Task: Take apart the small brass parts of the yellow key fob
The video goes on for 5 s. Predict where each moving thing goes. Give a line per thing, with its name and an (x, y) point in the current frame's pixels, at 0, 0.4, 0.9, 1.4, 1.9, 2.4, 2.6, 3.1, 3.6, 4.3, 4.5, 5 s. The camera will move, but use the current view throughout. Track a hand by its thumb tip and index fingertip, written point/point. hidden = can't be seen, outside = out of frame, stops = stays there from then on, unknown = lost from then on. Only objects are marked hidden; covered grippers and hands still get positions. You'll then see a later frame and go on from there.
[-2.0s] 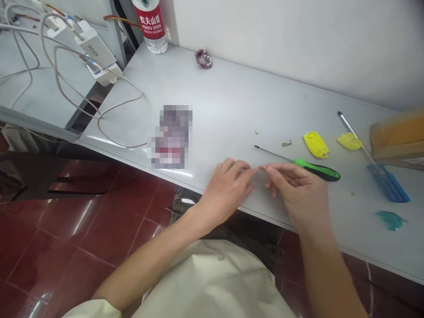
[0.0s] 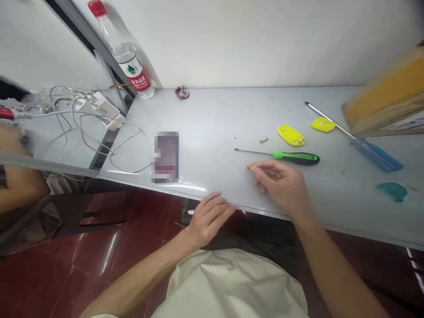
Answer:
tiny silver pin: (238, 181) (241, 168) (241, 170) (240, 172) hidden hidden hidden hidden hidden (246, 163) (245, 164) (242, 165)
left hand: (226, 212)/(239, 208) (236, 170)/(241, 169) (237, 167)/(241, 169) (234, 166)/(240, 170) (235, 163)/(241, 165) (237, 162)/(241, 163) (241, 166)/(243, 162) (232, 166)/(235, 169) (245, 164)/(249, 164) (246, 165)/(250, 165) (244, 166)/(249, 168) (241, 166)/(243, 172)

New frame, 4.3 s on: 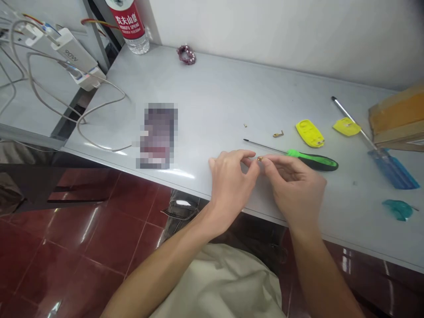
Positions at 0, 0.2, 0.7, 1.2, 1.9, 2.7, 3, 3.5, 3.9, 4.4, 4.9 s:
small brass part: (260, 159) (256, 159) (251, 160) (251, 161) (251, 159) (258, 154) (256, 155) (253, 158) stops
tiny silver pin: (256, 158) (254, 159) (249, 160) (245, 162) (249, 159) (253, 155) (252, 155) (251, 156) (250, 156) (249, 157) hidden
left hand: (255, 161)/(259, 161) (252, 161)/(258, 164) (248, 161)/(248, 168) (244, 162)/(246, 160) (244, 158)/(249, 160) (250, 157)/(254, 160) (250, 157)/(254, 159) (248, 158)/(252, 161) (246, 157)/(247, 164) (245, 159)/(249, 156) (246, 156)/(253, 157)
right hand: (264, 160)/(264, 158) (260, 160)/(260, 159) (257, 161)/(255, 161) (257, 161)/(257, 162) (259, 160)/(257, 162) (262, 155)/(262, 154) (260, 156)/(260, 155) (258, 159)/(258, 160) stops

